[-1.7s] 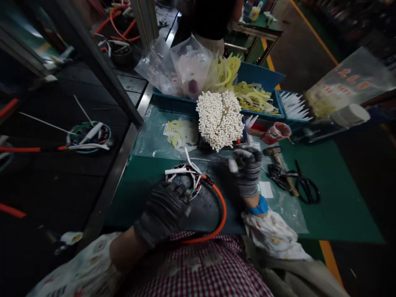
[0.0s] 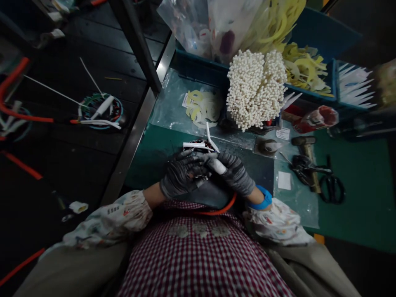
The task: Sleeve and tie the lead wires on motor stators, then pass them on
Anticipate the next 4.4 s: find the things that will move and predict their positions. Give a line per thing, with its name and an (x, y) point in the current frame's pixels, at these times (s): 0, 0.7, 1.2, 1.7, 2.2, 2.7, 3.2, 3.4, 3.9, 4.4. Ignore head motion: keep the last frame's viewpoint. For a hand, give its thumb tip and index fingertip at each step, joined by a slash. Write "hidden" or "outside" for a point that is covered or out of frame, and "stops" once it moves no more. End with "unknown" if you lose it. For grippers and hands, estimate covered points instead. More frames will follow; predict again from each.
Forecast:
motor stator with orange cable: (199, 160) (201, 160) (199, 159) (195, 159) (195, 159) (194, 151) stops
white cable tie: (208, 179) (206, 170) hidden hidden hidden (225, 141) (217, 146) (222, 141) (220, 145) (219, 145)
white cable tie: hidden hidden hidden hidden hidden hidden hidden (208, 167) (197, 181) (194, 174)
right hand: (205, 161)/(199, 162) (207, 181)/(205, 177) (208, 151)/(204, 148) (196, 154)/(190, 141) (228, 115)/(233, 108) (223, 107)/(226, 105) (258, 125)/(265, 127) (232, 163)/(236, 160) (219, 191)/(208, 207) (194, 166)/(198, 157)

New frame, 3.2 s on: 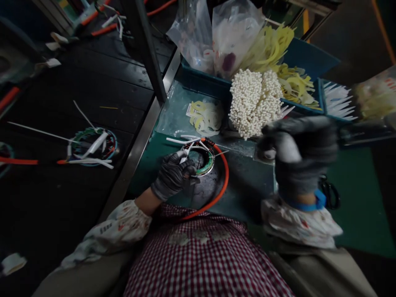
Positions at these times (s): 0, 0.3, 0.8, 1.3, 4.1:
white cable tie: hidden (215, 173) (203, 187) (199, 181) hidden
small white glue bottle: (271, 154) (271, 154) (271, 154) (271, 154) (250, 169)
right hand: (264, 135)/(271, 137) (239, 170)/(242, 167) (226, 197)/(215, 213) (199, 173)/(202, 164) (244, 172)/(245, 168)

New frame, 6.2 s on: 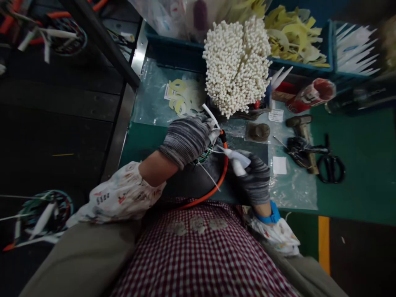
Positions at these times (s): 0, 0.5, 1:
motor stator with orange cable: (203, 145) (193, 149) (194, 152)
white cable tie: (209, 176) (216, 166) hidden
white cable tie: hidden (189, 182) (187, 190)
small white glue bottle: (238, 158) (266, 131) (266, 131)
left hand: (222, 130)/(213, 127) (181, 147)/(192, 126) (201, 161)/(195, 137)
right hand: (234, 158)/(233, 152) (279, 134)/(299, 117) (207, 169)/(206, 164)

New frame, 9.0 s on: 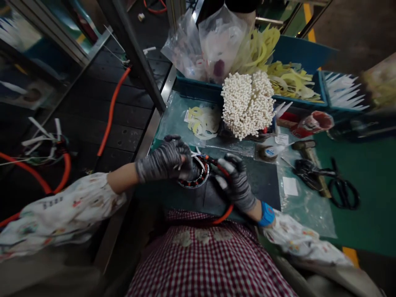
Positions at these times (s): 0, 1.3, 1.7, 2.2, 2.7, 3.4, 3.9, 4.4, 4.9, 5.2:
motor stator with orange cable: (193, 170) (195, 170) (194, 170) (198, 169) (193, 169) (195, 167) (195, 169) (194, 168) (196, 179) (196, 179)
curved yellow insulating piece: hidden hidden hidden hidden (195, 124) (182, 131) (204, 178) hidden hidden hidden
left hand: (194, 169)/(195, 160) (213, 164)/(214, 164) (214, 164)/(218, 166) (217, 171)/(223, 160) (194, 128)/(187, 128) (178, 139)/(182, 127) (192, 187)/(202, 181) (173, 171)/(174, 156) (195, 197)/(194, 169) (199, 192)/(198, 167)
right hand: (217, 175)/(213, 164) (240, 169)/(243, 157) (227, 192)/(217, 188) (230, 167)/(232, 165) (196, 178)/(191, 172) (233, 158)/(219, 153) (232, 160)/(221, 153) (188, 181)/(183, 175) (194, 194)/(187, 188) (208, 191)/(199, 187)

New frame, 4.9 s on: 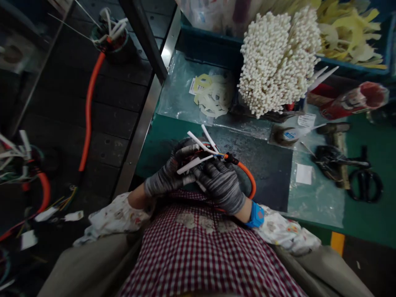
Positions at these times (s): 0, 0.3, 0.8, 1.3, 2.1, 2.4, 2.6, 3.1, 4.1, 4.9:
motor stator with orange cable: (199, 161) (200, 161) (210, 160) (217, 161) (205, 145) (205, 144) (206, 145) (206, 145) (204, 145) (207, 146)
white cable tie: hidden hidden hidden hidden hidden hidden hidden (243, 173) (208, 142) (213, 157)
left hand: (198, 180)/(198, 150) (202, 175)/(203, 149) (206, 175)/(215, 152) (217, 170)/(217, 149) (208, 159)/(199, 123) (203, 157)/(208, 159) (204, 165)/(207, 159) (198, 161)/(208, 158) (212, 163)/(213, 156) (214, 163)/(215, 156)
right hand: (196, 176)/(190, 169) (212, 175)/(203, 170) (208, 171)/(214, 146) (226, 168)/(220, 155) (209, 151)/(205, 144) (236, 140)/(232, 132) (276, 119)/(288, 113) (282, 150)/(281, 150) (207, 148)/(207, 149) (214, 166)/(210, 162)

